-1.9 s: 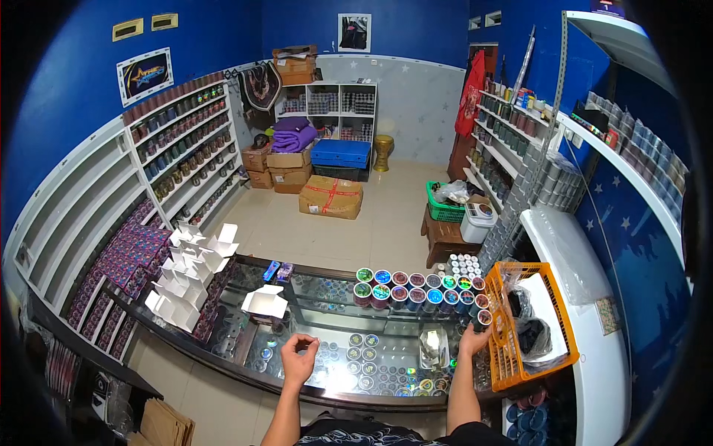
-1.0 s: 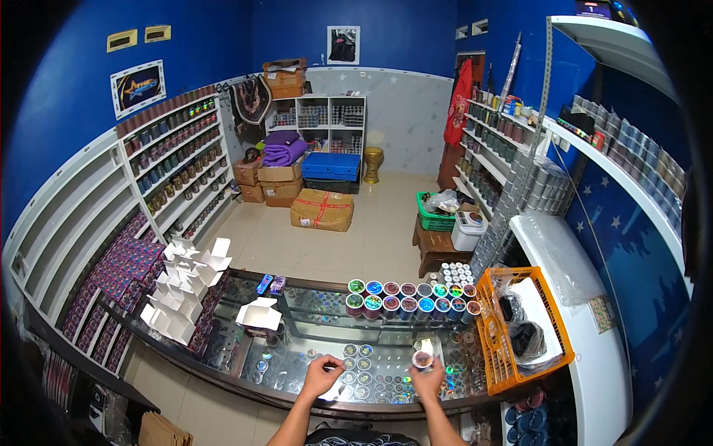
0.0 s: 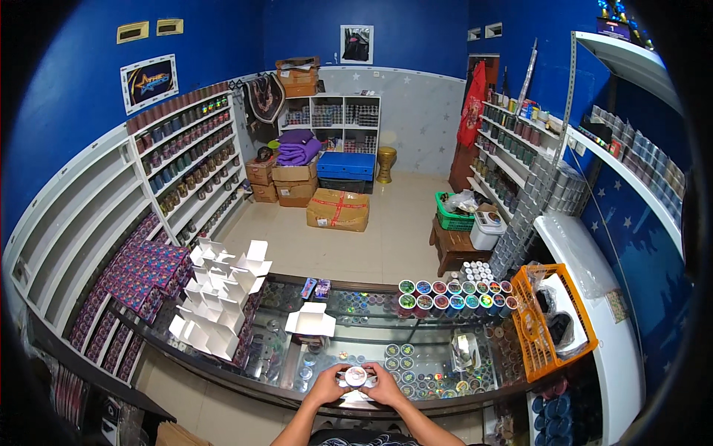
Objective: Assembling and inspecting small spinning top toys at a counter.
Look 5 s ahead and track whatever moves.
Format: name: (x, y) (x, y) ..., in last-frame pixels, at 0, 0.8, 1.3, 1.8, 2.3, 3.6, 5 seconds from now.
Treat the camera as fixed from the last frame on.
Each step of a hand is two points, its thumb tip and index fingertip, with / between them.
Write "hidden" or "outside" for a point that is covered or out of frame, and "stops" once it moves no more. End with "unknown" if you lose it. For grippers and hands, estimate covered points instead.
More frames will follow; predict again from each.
black thread spool with round label: (355, 377) (335, 369) (331, 333) (303, 323) (281, 325) (300, 316) (297, 313)
left hand: (355, 388)/(351, 369) (331, 385)/(329, 363) (320, 351)/(315, 325) (292, 341)/(285, 318) (267, 341)/(267, 315) (286, 333)/(287, 307) (285, 330)/(286, 302)
right hand: (358, 389)/(363, 366) (334, 384)/(344, 364) (340, 353)/(346, 323) (308, 344)/(318, 318) (285, 343)/(297, 320) (308, 332)/(319, 302) (303, 330)/(315, 305)

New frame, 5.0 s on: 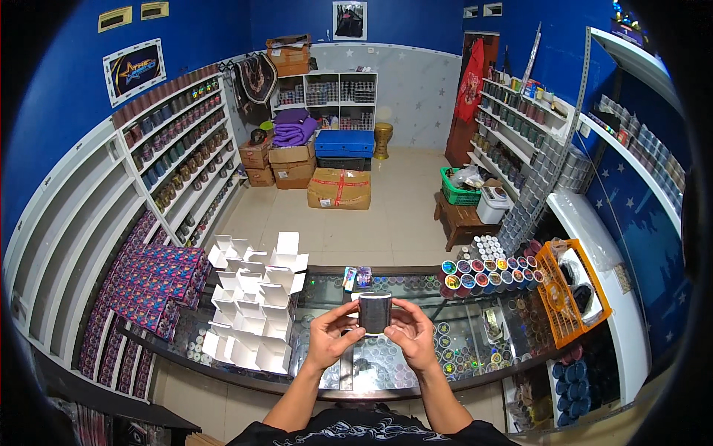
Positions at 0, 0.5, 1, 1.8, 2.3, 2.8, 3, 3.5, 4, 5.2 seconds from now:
black thread spool with round label: (374, 313) (376, 310) (377, 317) (376, 318) (382, 323) (378, 318) (378, 315) (378, 316) (390, 323) (379, 316)
left hand: (363, 333)/(358, 303) (363, 333)/(357, 302) (360, 335)/(358, 307) (360, 340)/(358, 312) (364, 337)/(366, 320) (365, 339)/(359, 308) (362, 337)/(359, 307) (365, 337)/(360, 309) (380, 346)/(373, 316) (363, 335)/(363, 308)
right hand: (385, 330)/(392, 301) (386, 330)/(393, 301) (387, 336)/(395, 306) (392, 335)/(396, 311) (395, 337)/(400, 319) (391, 335)/(396, 313) (389, 336)/(392, 314) (383, 340)/(389, 318) (403, 327)/(404, 306) (399, 323)/(400, 307)

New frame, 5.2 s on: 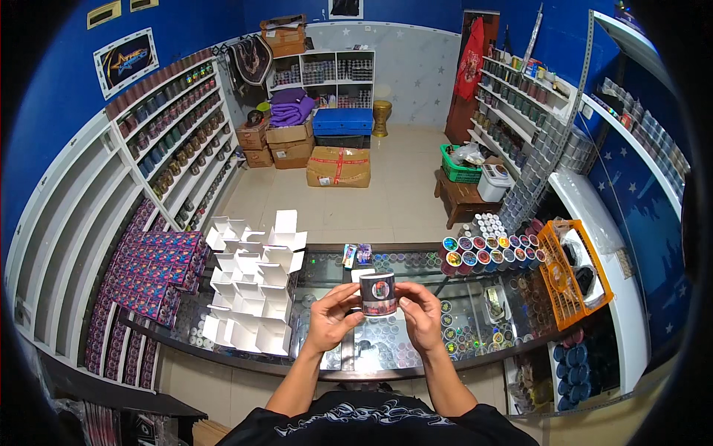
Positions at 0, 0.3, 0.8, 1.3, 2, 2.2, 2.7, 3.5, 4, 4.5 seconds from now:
black thread spool with round label: (378, 294) (376, 294) (379, 300) (372, 295) (374, 306) (371, 295) (377, 288) (372, 286) (366, 295) (363, 300)
small open carton with white flaps: (358, 278) (358, 278) (358, 278) (358, 278) (358, 278) (358, 278) (358, 278) (354, 297) (353, 304) (353, 303)
left hand: (362, 315)/(361, 286) (357, 304)/(358, 286) (358, 300)/(362, 300) (355, 304)/(355, 286) (357, 315)/(356, 301) (357, 312)/(355, 290) (358, 303)/(358, 283) (351, 294)/(356, 282) (353, 316)/(349, 304) (361, 317)/(349, 303)
right hand: (398, 302)/(399, 285) (395, 301)/(393, 288) (398, 294)/(394, 298) (391, 302)/(390, 290) (392, 310)/(392, 304) (389, 307)/(389, 292) (372, 308)/(381, 272) (370, 298)/(377, 276) (365, 306)/(371, 283) (364, 315)/(362, 291)

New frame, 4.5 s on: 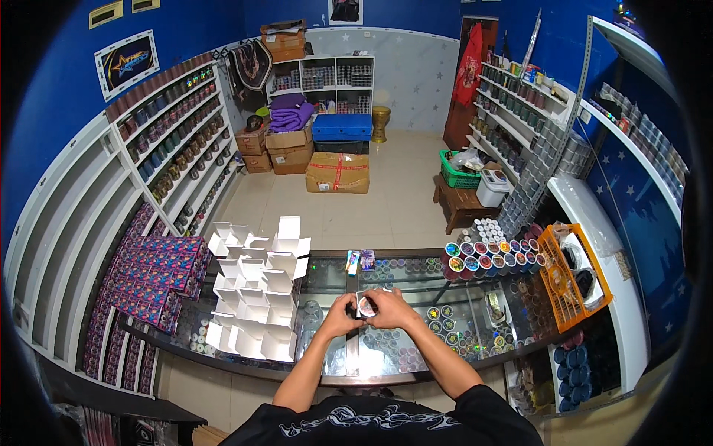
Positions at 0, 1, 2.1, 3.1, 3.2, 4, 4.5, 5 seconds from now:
left hand: (365, 322)/(353, 308) (365, 322)/(355, 308) (364, 323)/(354, 308) (364, 310)/(354, 319) (363, 309)/(354, 318) (361, 300)/(350, 308) (358, 294)/(351, 302) (362, 301)/(351, 307)
right hand: (369, 321)/(367, 297) (368, 315)/(362, 306) (393, 290)/(387, 284) (384, 310)/(393, 317) (385, 311)/(392, 317) (382, 298)/(392, 305) (382, 293)/(387, 299) (381, 299)/(391, 304)

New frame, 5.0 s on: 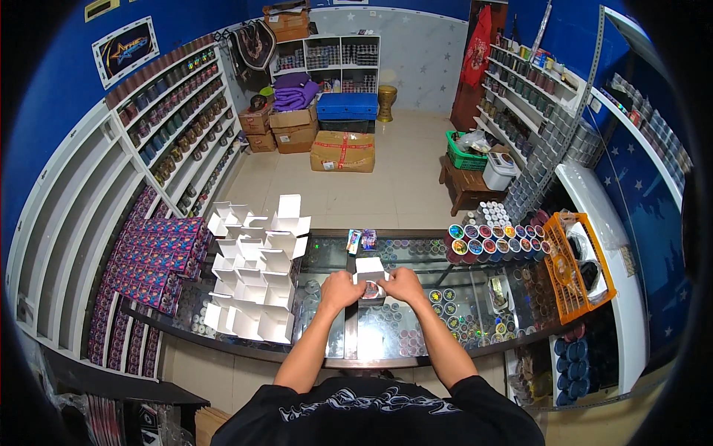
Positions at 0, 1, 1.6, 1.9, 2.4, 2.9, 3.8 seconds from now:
left hand: (361, 282)/(350, 288) (360, 279)/(351, 283) (360, 277)/(355, 283) (359, 276)/(355, 283) (336, 285)/(339, 294) (335, 302)/(337, 307) (344, 295)/(345, 298)
right hand: (381, 280)/(391, 285) (380, 281)/(390, 283) (382, 278)/(384, 281) (380, 277)/(384, 281) (407, 277)/(404, 288) (436, 280)/(432, 280) (454, 283)/(452, 281)

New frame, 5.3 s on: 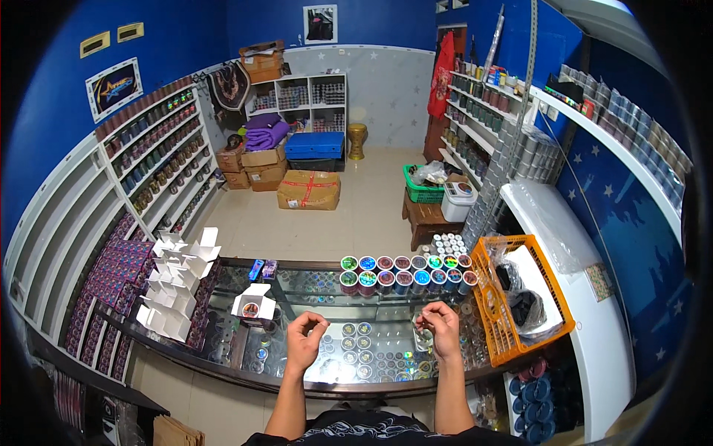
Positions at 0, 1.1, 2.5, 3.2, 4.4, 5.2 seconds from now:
round holographic sticker: hidden hidden (488, 241) (495, 261) (368, 309) (355, 308)
left hand: (325, 323)/(325, 324) (415, 322)/(414, 322) (412, 321)/(411, 321) (484, 271)/(481, 262) (353, 316)/(354, 307) (345, 315)/(345, 309)
right hand: (427, 311)/(425, 311) (500, 236)/(496, 234) (494, 239)/(490, 235) (511, 256)/(505, 250) (385, 313)/(377, 303) (369, 306)/(364, 298)

